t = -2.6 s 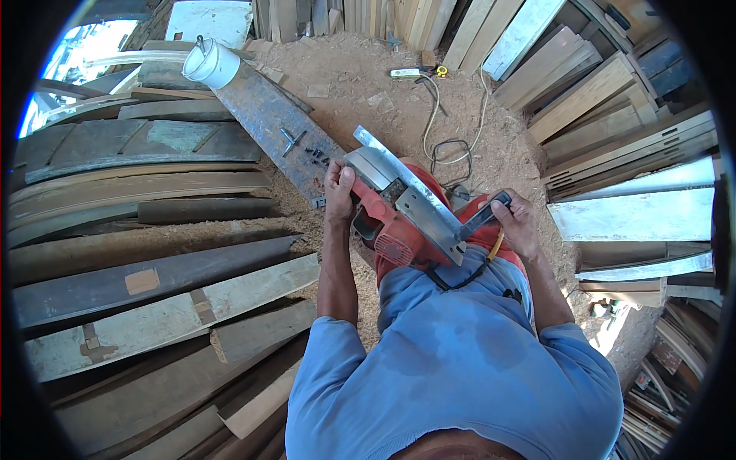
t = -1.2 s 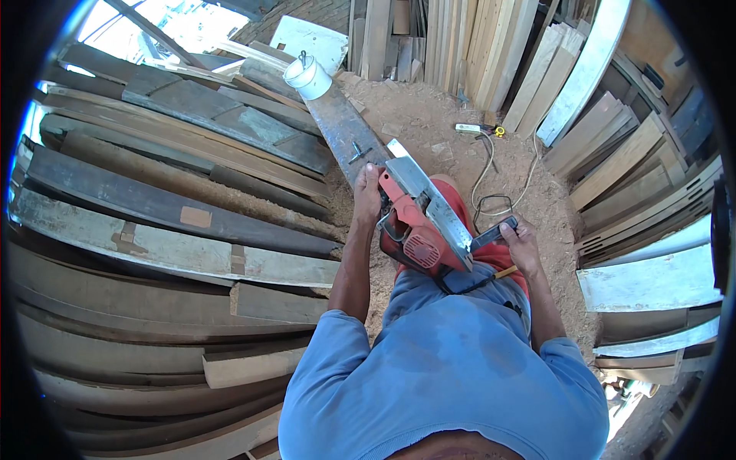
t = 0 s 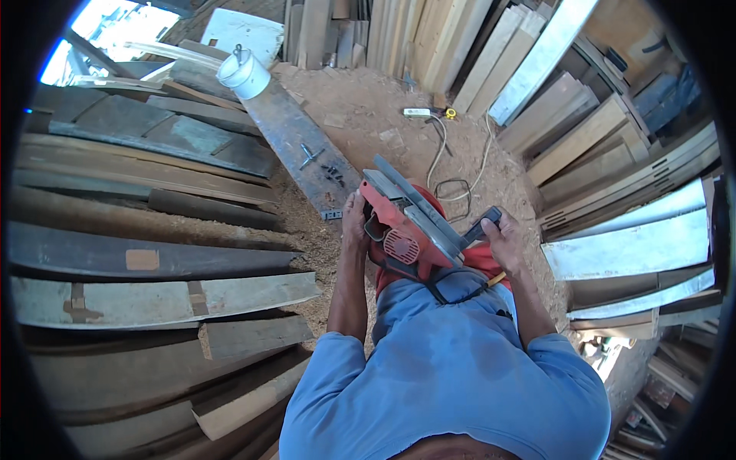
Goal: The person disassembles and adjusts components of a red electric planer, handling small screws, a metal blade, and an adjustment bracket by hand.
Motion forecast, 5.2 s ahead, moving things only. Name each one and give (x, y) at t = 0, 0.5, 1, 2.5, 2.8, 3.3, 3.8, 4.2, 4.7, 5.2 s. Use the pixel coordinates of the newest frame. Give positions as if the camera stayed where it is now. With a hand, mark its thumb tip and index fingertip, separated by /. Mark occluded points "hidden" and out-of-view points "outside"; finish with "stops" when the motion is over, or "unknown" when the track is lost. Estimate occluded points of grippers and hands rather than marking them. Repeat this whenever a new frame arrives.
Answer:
red electric planer: (405, 227) (405, 234) (407, 236) (391, 235) (399, 238) (400, 238) (402, 237) (396, 240) (401, 233) (401, 234)
metal try square with black handle: (435, 217) (434, 222) (435, 221) (451, 220) (482, 203) (430, 219) stops
left hand: (359, 190)/(368, 189) (356, 195)/(364, 195) (357, 192)/(362, 190) (358, 200)/(373, 199) (355, 202)/(368, 196) (358, 200)/(371, 198) (352, 200)/(368, 192) (345, 204)/(359, 194) (351, 196)/(363, 190) (353, 196)/(367, 191)
right hand: (485, 220)/(482, 220) (486, 222)/(483, 224) (489, 224)/(485, 226) (424, 261)/(424, 231) (496, 204)/(496, 192) (480, 209)/(475, 205) (483, 211)/(477, 209) (484, 212)/(477, 211) (490, 220)/(483, 217) (493, 225)/(487, 222)

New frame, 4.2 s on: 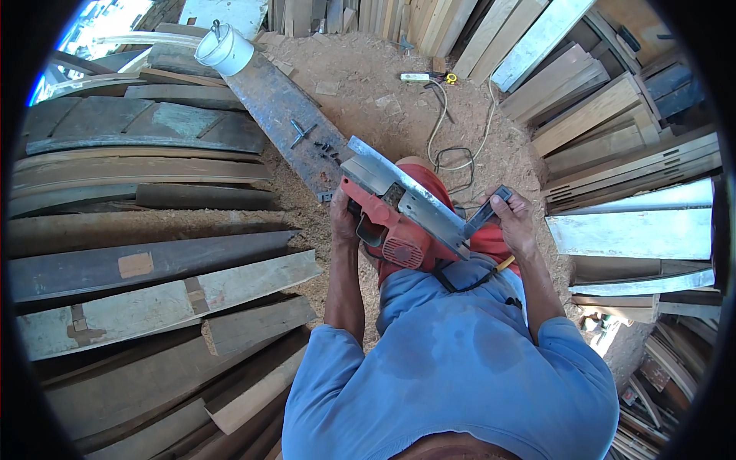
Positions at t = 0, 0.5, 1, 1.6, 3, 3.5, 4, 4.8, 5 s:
metal try square with black handle: (436, 204) (437, 201) (440, 204) (439, 202) (436, 204) (436, 219) (435, 214) (440, 203) (443, 202)
left hand: (341, 187)/(357, 175) (349, 181)/(361, 172) (350, 181)/(365, 175) (353, 179)/(367, 177) (347, 189)/(359, 173) (346, 186)/(360, 177) (353, 178)/(368, 173) (361, 173)/(370, 169) (362, 170)/(371, 168)
right hand: (494, 196)/(487, 195) (500, 204)/(493, 200) (504, 209)/(497, 205) (503, 210)/(496, 205) (500, 212)/(493, 207) (501, 222)/(492, 217) (500, 220)/(494, 214) (502, 208)/(495, 204) (502, 206)/(494, 203)

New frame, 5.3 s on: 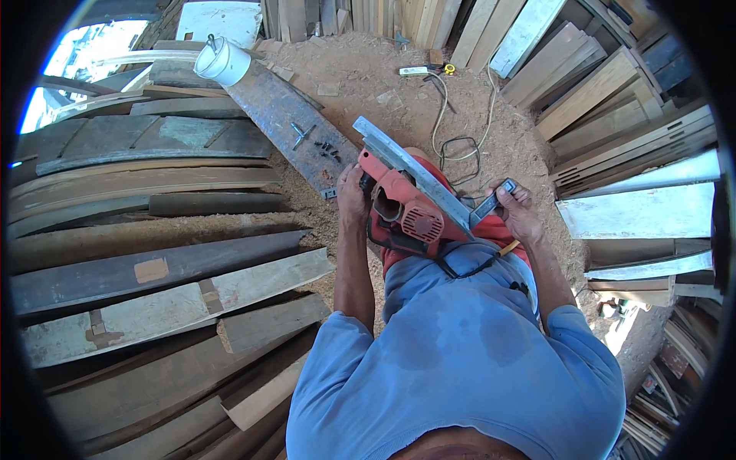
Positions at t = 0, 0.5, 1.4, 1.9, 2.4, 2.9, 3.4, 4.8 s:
red electric planer: (412, 206) (404, 209) (405, 207) (405, 208) (410, 192) (420, 181) (428, 187) (412, 197)
metal try square with black handle: (442, 191) (439, 185) (436, 189) (436, 190) (474, 197) hidden hidden (492, 200)
left hand: (359, 165)/(367, 163) (352, 172)/(365, 166) (356, 174)/(365, 168) (356, 175)/(365, 165) (356, 160)/(367, 165) (362, 144)/(361, 152) (396, 164)/(388, 163) (346, 164)/(361, 161)
right hand: (500, 190)/(492, 186) (494, 179)/(489, 175) (492, 184)/(485, 182) (494, 184)/(488, 182) (436, 250)/(442, 231) (431, 230)/(426, 211) (460, 221)/(453, 201) (499, 217)/(489, 202)

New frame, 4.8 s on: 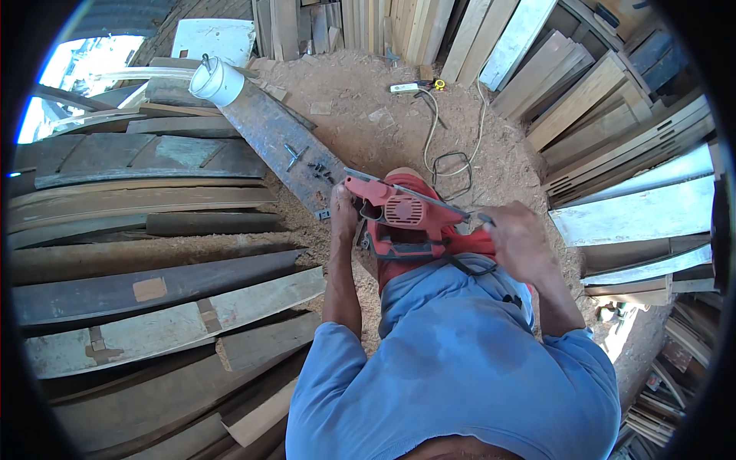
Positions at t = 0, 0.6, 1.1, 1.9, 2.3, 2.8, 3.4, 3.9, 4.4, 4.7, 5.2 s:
red electric planer: (405, 216) (394, 226) (391, 230) (402, 229) (405, 227) (402, 227) (405, 228) (403, 228) (389, 236) (391, 236) (399, 233)
metal try square with black handle: (481, 219) (438, 189) (421, 205) (433, 202) (435, 201) (435, 202) (436, 201) (434, 200) (417, 211) (419, 208) (424, 200)
left hand: (339, 185)/(354, 181) (343, 185)/(351, 176) (341, 197)/(348, 179) (362, 183)/(361, 171) (367, 178)/(364, 170) (353, 181)/(362, 172) (359, 177)/(364, 172) (345, 178)/(360, 176) (306, 208)/(328, 182) (312, 200)/(331, 179) (313, 189)/(345, 171)
right hand: (488, 235)/(479, 220) (489, 188)/(485, 181) (478, 198)/(473, 194) (491, 199)/(486, 194) (491, 199)/(487, 194) (494, 202)/(489, 195) (493, 203)/(490, 198) (492, 200)/(488, 194) (474, 199)/(469, 192) (477, 195)/(471, 188) (483, 193)/(477, 187)

